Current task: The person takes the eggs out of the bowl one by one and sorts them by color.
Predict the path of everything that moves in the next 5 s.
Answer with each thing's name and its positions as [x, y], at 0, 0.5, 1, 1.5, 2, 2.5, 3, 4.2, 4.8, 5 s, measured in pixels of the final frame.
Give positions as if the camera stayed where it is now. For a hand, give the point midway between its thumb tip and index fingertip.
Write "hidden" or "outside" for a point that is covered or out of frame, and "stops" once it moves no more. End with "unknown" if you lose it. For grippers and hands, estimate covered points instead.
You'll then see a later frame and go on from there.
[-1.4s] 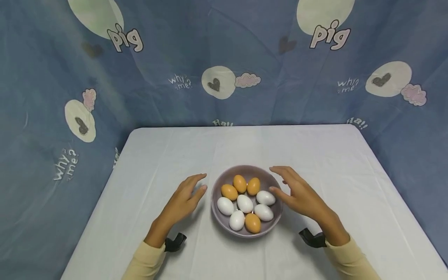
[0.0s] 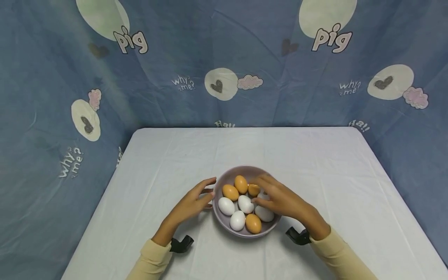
white egg: [246, 204] [246, 204] [244, 205] [244, 206] [246, 206] [257, 194] [296, 173] [302, 175] stops
right hand: [244, 192] [235, 202] [235, 208] [234, 210] [236, 208] [247, 195] [286, 174] [292, 172] [296, 169] [287, 166]

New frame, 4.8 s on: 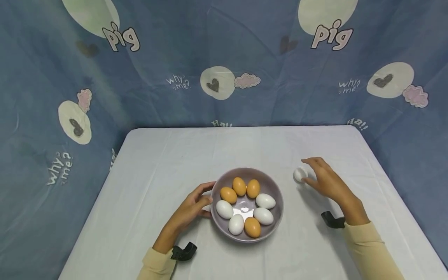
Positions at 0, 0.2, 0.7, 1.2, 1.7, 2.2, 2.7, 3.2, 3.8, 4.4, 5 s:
white egg: [225, 209] [225, 209] [225, 209] [225, 209] [225, 209] [224, 210] [225, 210] [225, 210] [228, 208] [276, 174] [319, 171]
right hand: [294, 170] [286, 168] [248, 185] [225, 196] [214, 207] [214, 214] [215, 213] [215, 213] [219, 211] [265, 175] [307, 168]

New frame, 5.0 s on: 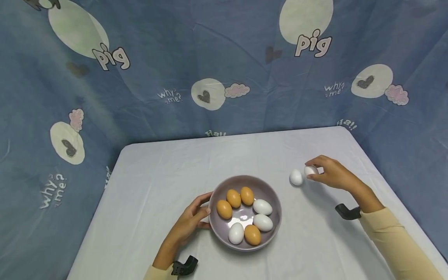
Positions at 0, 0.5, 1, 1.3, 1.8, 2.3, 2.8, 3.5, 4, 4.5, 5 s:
white egg: [236, 233] [236, 233] [236, 233] [236, 233] [236, 233] [236, 233] [236, 233] [236, 233] [234, 235] [233, 235] [232, 216]
right hand: [300, 171] [298, 173] [298, 175] [298, 175] [295, 169] [258, 179] [232, 199] [225, 227] [226, 237] [227, 237] [227, 218]

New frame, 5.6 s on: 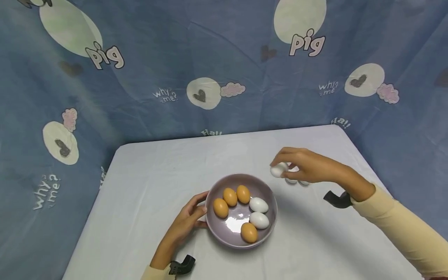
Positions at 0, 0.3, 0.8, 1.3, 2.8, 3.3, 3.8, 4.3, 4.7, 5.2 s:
white egg: [279, 170] [306, 165] [321, 166] [319, 174] hidden [317, 172] stops
white egg: [258, 205] [258, 205] [258, 205] [258, 205] [258, 205] [258, 205] [258, 205] [253, 204] [254, 204] [266, 189]
right hand: [271, 174] [297, 167] [310, 166] [308, 173] [273, 174] [250, 191] [245, 206] [246, 208] [246, 207] [256, 194]

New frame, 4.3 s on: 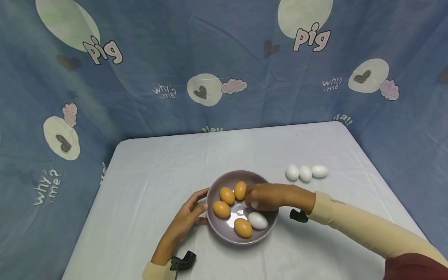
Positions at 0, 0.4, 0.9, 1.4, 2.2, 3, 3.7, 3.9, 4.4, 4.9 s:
white egg: [255, 203] [255, 202] [268, 188] [297, 175] [340, 170] [335, 172] stops
right hand: [247, 207] [247, 206] [258, 193] [289, 178] [325, 167] [321, 169] [270, 178] [253, 195] [246, 214] [247, 218]

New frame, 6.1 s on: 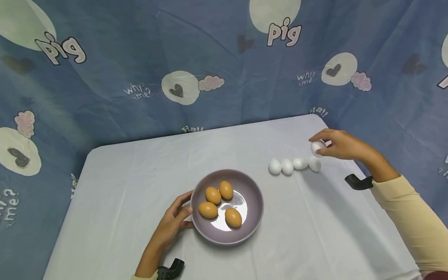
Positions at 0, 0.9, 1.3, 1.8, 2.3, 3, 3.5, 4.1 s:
white egg: [318, 148] [325, 163] stops
brown egg: [233, 218] [233, 218] [233, 218] [233, 218] [233, 218] [231, 222] [231, 218] [266, 185]
right hand: [305, 147] [312, 161] [310, 162] [299, 148] [244, 178] [224, 226] [226, 218] [258, 188]

